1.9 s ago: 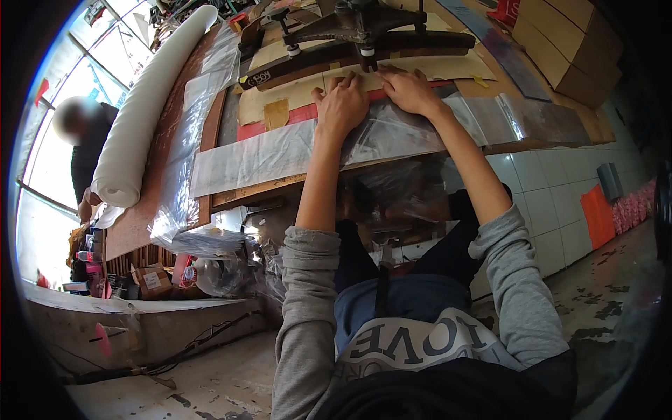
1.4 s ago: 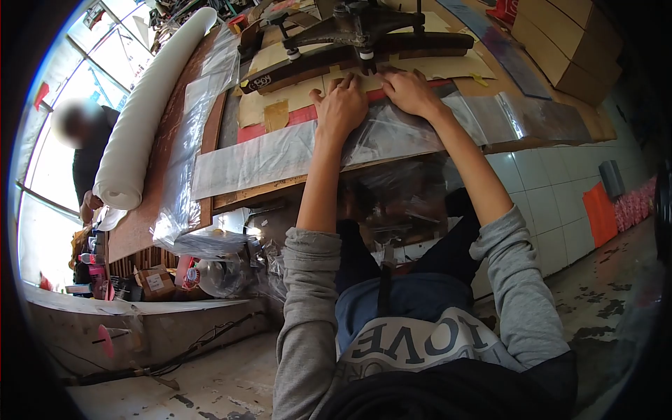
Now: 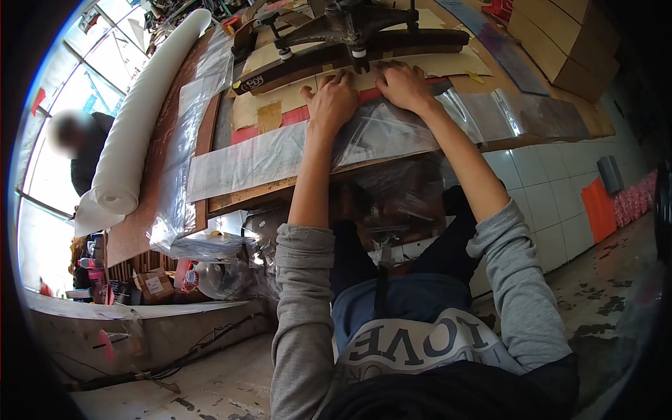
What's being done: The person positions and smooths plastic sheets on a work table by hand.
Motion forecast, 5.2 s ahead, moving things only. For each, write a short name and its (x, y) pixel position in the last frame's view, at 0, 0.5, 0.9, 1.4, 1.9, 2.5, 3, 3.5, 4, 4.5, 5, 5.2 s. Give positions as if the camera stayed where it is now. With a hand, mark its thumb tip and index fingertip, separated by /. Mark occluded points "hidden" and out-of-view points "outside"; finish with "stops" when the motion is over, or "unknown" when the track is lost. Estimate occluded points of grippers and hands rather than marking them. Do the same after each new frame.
left hand: (350, 90)/(349, 71) (348, 90)/(348, 73) (349, 88)/(349, 74) (350, 87)/(350, 73) (348, 86)/(350, 71) (352, 93)/(347, 85) stops

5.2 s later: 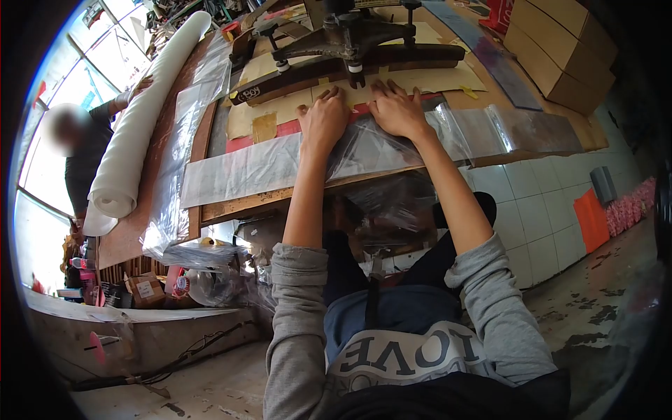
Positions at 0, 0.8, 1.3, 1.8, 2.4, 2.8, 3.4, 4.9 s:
left hand: (342, 105)/(342, 95) (341, 106)/(341, 98) (341, 106)/(340, 98) (342, 106)/(341, 98) (340, 106)/(341, 99) (344, 103)/(341, 92) (345, 107)/(344, 107) (357, 121)/(358, 116)

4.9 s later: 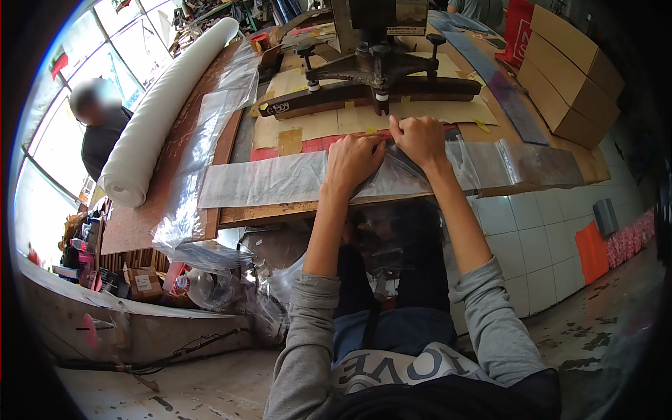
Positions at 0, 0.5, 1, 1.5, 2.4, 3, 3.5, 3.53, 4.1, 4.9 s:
clear plastic sleeve: (397, 184) (397, 183) (395, 180) (397, 183) (400, 181) (429, 215) (431, 218) (432, 227) hidden hidden
left hand: (380, 146)/(380, 141) (382, 145)/(381, 142) (380, 147)/(379, 141) (377, 184)/(374, 160) (379, 181)/(371, 159) (402, 190)/(404, 152) (415, 239)/(434, 208) (409, 255)/(431, 221) (235, 177)/(226, 160) (361, 172)/(362, 145)
right hand: (391, 120)/(404, 133) (391, 120)/(403, 133) (391, 120)/(401, 131) (393, 140)/(408, 135) (422, 175)/(422, 137) (448, 248)/(443, 218) (466, 262)/(460, 262) (472, 262)/(469, 265) (514, 150)/(507, 142) (500, 146)/(501, 139)

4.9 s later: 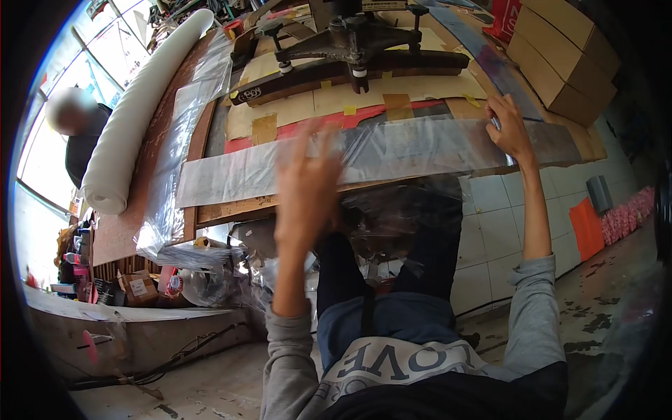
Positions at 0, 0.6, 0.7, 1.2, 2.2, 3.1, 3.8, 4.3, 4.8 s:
clear plastic sleeve: (397, 149) (397, 149) (397, 149) (399, 151) (389, 154) (390, 178) (389, 171) stops
left hand: (338, 157)/(337, 127) (451, 173)/(460, 148) (451, 173)/(459, 148) (451, 173)/(459, 147) (370, 158)/(348, 136) (372, 150)/(359, 132) (361, 136)/(353, 123) stops
right hand: (493, 121)/(494, 115) (519, 124)/(523, 122) (526, 127)/(529, 125) (572, 137)/(578, 134) (412, 160)/(439, 105) (399, 116)/(397, 108) (392, 109)/(393, 122) (390, 108)/(391, 120) (389, 109)/(387, 118)

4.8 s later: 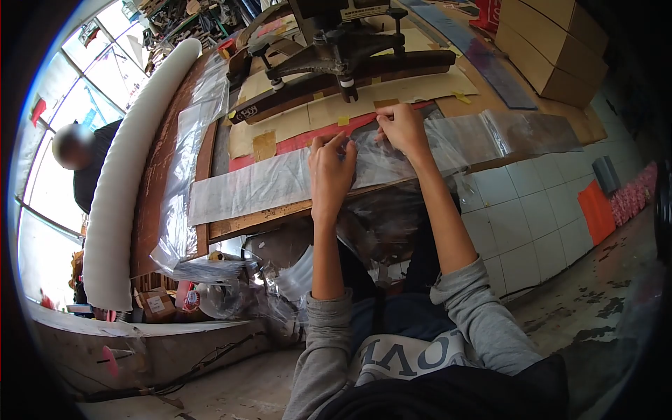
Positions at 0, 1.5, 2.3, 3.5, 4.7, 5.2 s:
right hand: (380, 115)/(379, 124) (383, 115)/(379, 108) stops

